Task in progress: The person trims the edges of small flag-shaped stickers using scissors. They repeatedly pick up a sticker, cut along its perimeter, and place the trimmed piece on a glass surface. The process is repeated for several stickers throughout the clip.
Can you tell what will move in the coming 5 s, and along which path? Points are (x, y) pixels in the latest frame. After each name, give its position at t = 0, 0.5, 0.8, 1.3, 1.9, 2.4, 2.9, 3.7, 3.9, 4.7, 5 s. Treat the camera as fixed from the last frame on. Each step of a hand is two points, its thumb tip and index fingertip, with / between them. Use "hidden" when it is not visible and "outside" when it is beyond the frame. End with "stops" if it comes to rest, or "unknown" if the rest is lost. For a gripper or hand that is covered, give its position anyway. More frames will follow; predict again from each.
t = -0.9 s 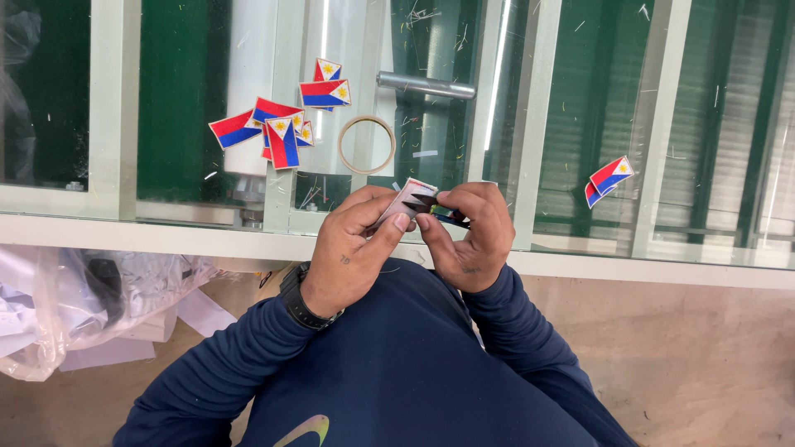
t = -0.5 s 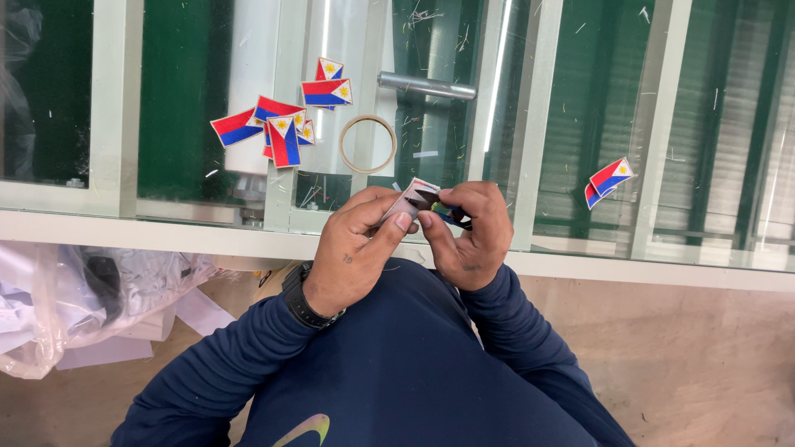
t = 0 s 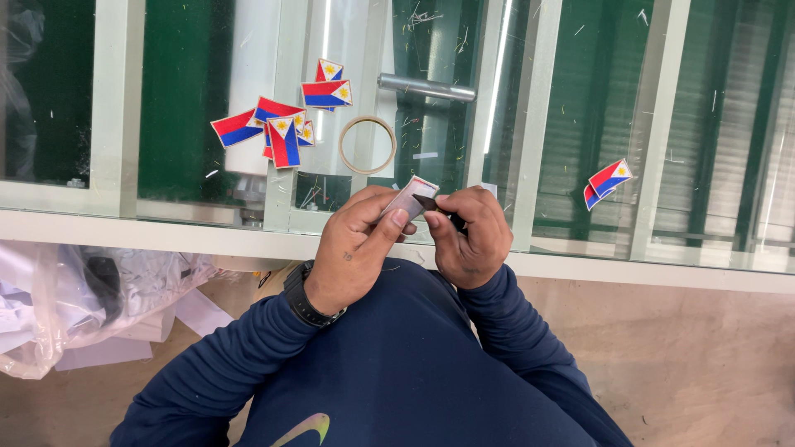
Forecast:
left hand: (401, 213)/(417, 203) (392, 217)/(415, 194) (394, 214)/(416, 197) (394, 215)/(419, 199) (392, 199)/(411, 194) (394, 227)/(419, 187) (395, 218)/(420, 189) (394, 208)/(420, 187) stops
right hand: (425, 206)/(444, 199) (410, 216)/(433, 195) (413, 216)/(430, 196) (417, 229)/(433, 207) (440, 219)/(456, 195) (418, 210)/(440, 194) stops

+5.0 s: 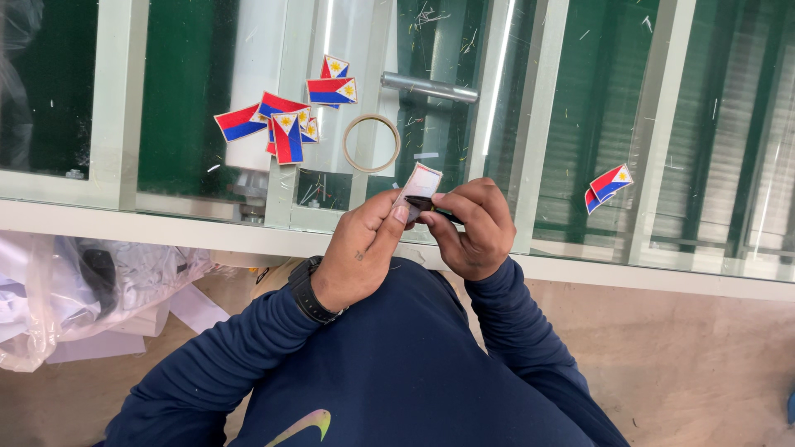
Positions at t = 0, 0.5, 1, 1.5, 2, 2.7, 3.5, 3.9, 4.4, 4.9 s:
Philippine flag patch with white backing: (419, 191) (417, 193) (428, 195) (428, 192) (429, 190) (403, 181) (398, 178) (400, 179) (404, 213) (415, 201)
small black thread snips: (442, 211) (492, 176) (473, 178) (472, 178) (469, 174) (477, 183) (442, 202) (444, 199) (486, 180) (450, 210)
left hand: (405, 206)/(424, 196) (400, 211)/(424, 183) (415, 220)/(405, 169) (336, 156)/(377, 183) (412, 197)/(413, 190) (409, 198)/(406, 191) (409, 198)/(408, 182) (410, 197)/(409, 183) (388, 210)/(397, 203) (405, 210)/(404, 163)
right hand: (419, 211)/(440, 197) (473, 201)/(463, 156) (455, 180)/(450, 180) (456, 180)/(448, 181) (451, 179)/(442, 175) (445, 179)/(443, 179) (432, 207)/(436, 192) (432, 203)/(436, 189) (508, 194)/(462, 180) (427, 212)/(435, 206)

